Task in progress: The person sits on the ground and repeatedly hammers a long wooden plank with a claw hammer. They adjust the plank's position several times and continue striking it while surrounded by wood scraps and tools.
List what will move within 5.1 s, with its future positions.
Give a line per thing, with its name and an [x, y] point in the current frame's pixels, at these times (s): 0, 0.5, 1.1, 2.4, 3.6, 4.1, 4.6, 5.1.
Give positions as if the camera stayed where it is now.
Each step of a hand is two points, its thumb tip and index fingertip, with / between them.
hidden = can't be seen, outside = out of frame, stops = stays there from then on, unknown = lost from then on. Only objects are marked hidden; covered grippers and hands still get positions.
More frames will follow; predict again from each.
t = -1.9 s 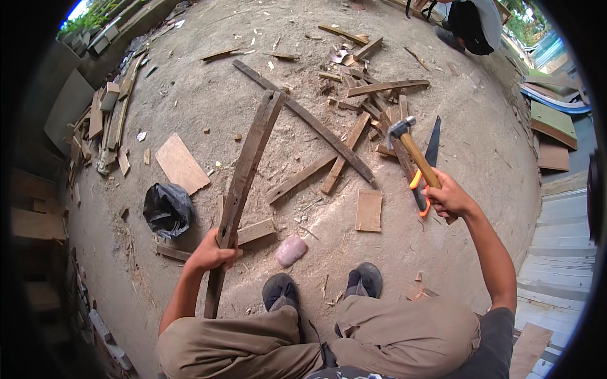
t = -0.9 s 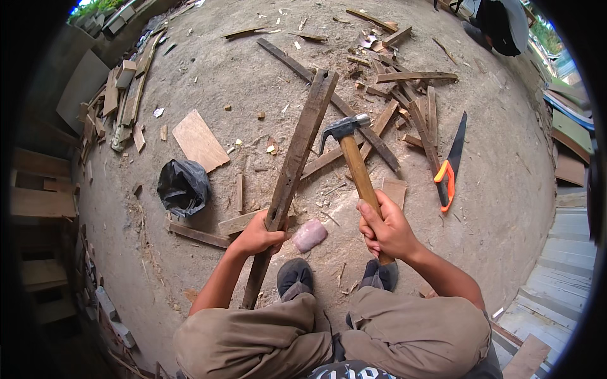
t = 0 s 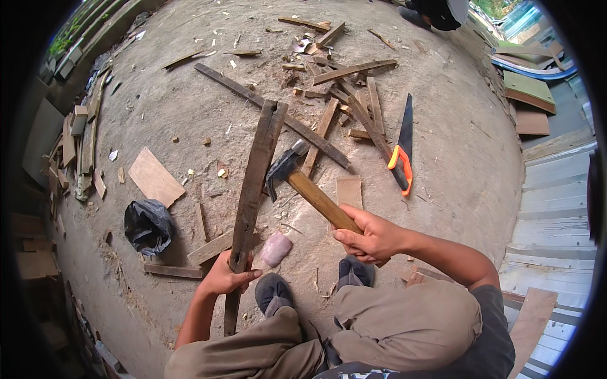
claw hammer with wooden handle: [315, 196] [338, 196] [327, 180] [318, 225] [317, 208] [322, 195] [315, 200] [315, 212]
long brown wooden plank: [249, 204] [268, 201] [265, 197] [272, 187] [277, 196] [271, 222] stops
small metal nail: hidden [281, 206] [266, 203] [282, 238] [292, 230] hidden hidden hidden
left hand: [260, 276]/[248, 267] [263, 298]/[255, 289] [257, 298]/[249, 292] [276, 238]/[270, 231] [283, 230]/[276, 222] [287, 233]/[285, 223] [267, 231]/[263, 228] [166, 221]/[165, 220]
right hand: [337, 235]/[335, 234] [367, 240]/[385, 243] [359, 219]/[381, 216] [345, 249]/[353, 247] [307, 233]/[312, 232] [309, 230]/[316, 222] [307, 227]/[312, 223] [309, 238]/[314, 234]

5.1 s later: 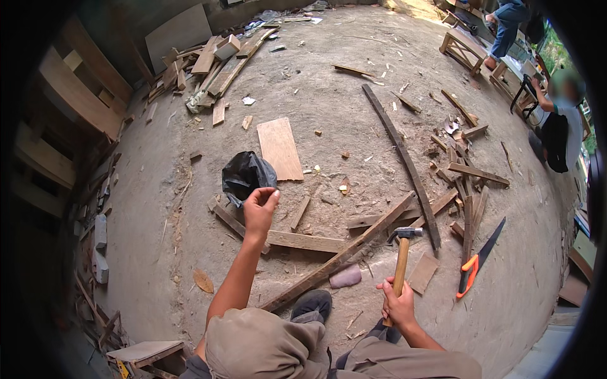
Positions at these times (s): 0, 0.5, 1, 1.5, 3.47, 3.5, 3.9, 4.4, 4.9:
claw hammer with wooden handle: [401, 266] [395, 267] [393, 268] [443, 251] [403, 272] [402, 272] [402, 270] [405, 268] [443, 215]
long brown wooden plank: [343, 256] [346, 248] [340, 243] [365, 246] [326, 179] stops
short brown wood piece: [233, 224] [233, 224] [233, 224] [233, 224] [244, 231] [243, 230] [286, 234] [282, 216] [320, 212]
left hand: [276, 192]/[274, 190] [347, 264]/[345, 243] [334, 261]/[341, 238] [351, 270]/[354, 262] [257, 242]/[265, 231] [255, 245]/[263, 233] [272, 204]/[282, 202] [300, 206]/[301, 192] [327, 215]/[331, 200]
right hand: [385, 283]/[387, 282] [387, 278]/[381, 282] [388, 278]/[380, 281] [418, 258]/[422, 258] [393, 285]/[393, 285] [394, 284]/[393, 284] [392, 283]/[393, 283] [395, 282]/[395, 282] [428, 238]/[443, 230]

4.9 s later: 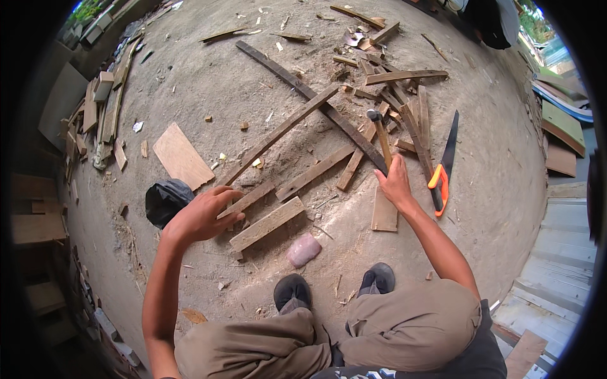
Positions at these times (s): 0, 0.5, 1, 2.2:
claw hammer with wooden handle: [383, 140] [387, 131] [381, 160] [388, 172]
long dark wooden plank: [318, 101] [318, 101] [318, 101] [297, 117]
short brown wood piece: [247, 201] [235, 211] stops
left hand: [241, 214]/[240, 193] [269, 258]/[263, 210] outside/[253, 324] outside
right hand: [376, 171]/[391, 156] [385, 160]/[397, 145] [389, 181]/[395, 168] [365, 201]/[363, 201]

